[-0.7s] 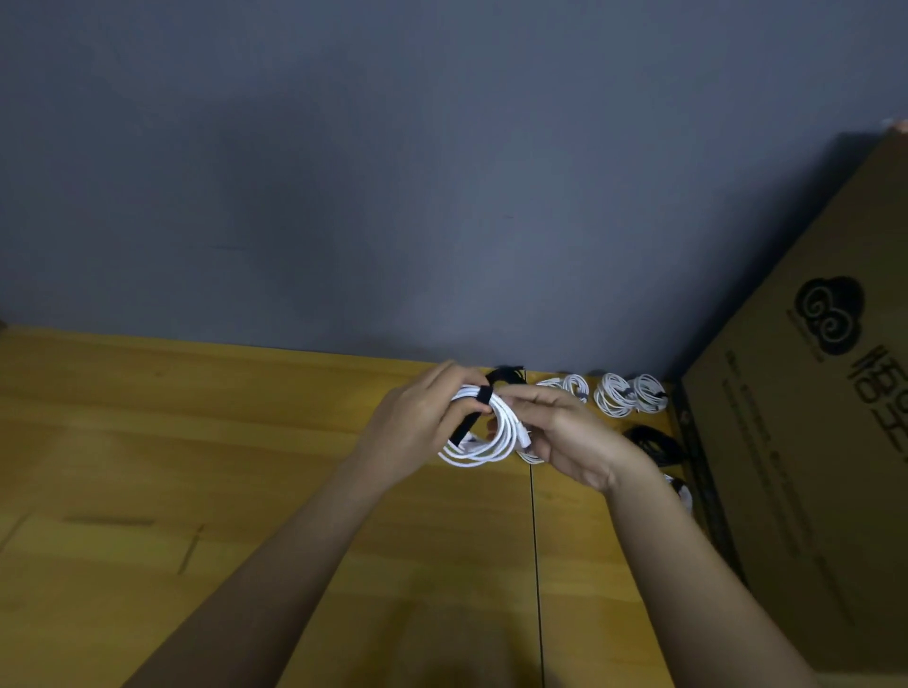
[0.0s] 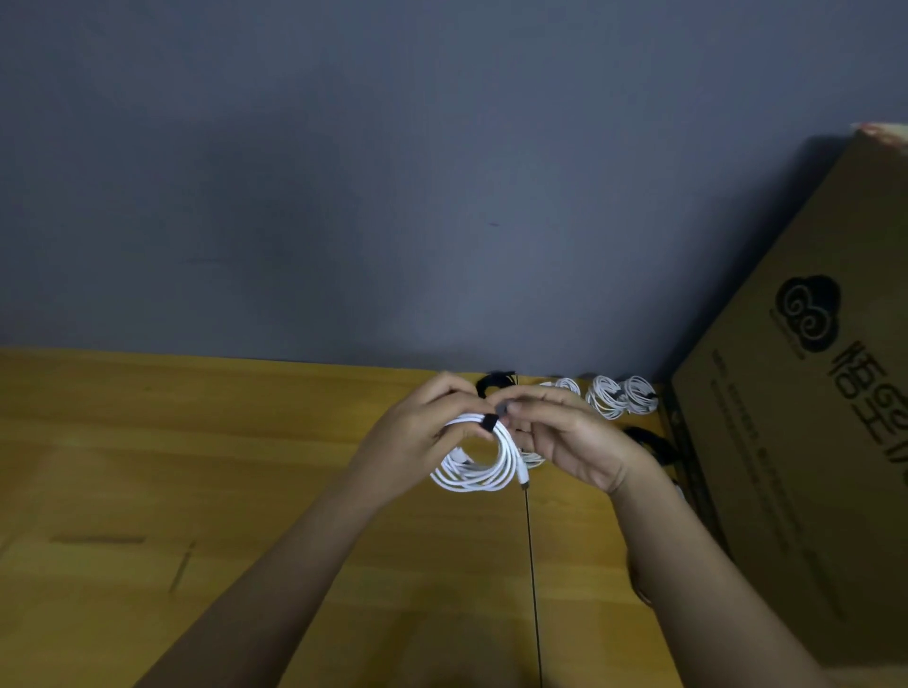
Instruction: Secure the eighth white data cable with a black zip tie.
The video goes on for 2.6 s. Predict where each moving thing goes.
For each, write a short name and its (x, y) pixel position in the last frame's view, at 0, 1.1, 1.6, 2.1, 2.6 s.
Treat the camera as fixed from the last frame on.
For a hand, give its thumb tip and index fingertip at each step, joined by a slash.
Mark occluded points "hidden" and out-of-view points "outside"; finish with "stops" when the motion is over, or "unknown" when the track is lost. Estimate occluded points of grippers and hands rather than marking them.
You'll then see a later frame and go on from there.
coiled white data cable with black tie: (478, 452) (491, 498) (581, 504) (592, 494) (597, 497)
left hand: (486, 422)/(494, 410) (495, 465)/(500, 459) (533, 482)/(530, 471) (516, 498)/(517, 498) (511, 502)/(513, 501)
right hand: (507, 409)/(484, 404) (511, 482)/(497, 460) (603, 490)/(593, 488) (580, 502)/(594, 491) (592, 507)/(594, 490)

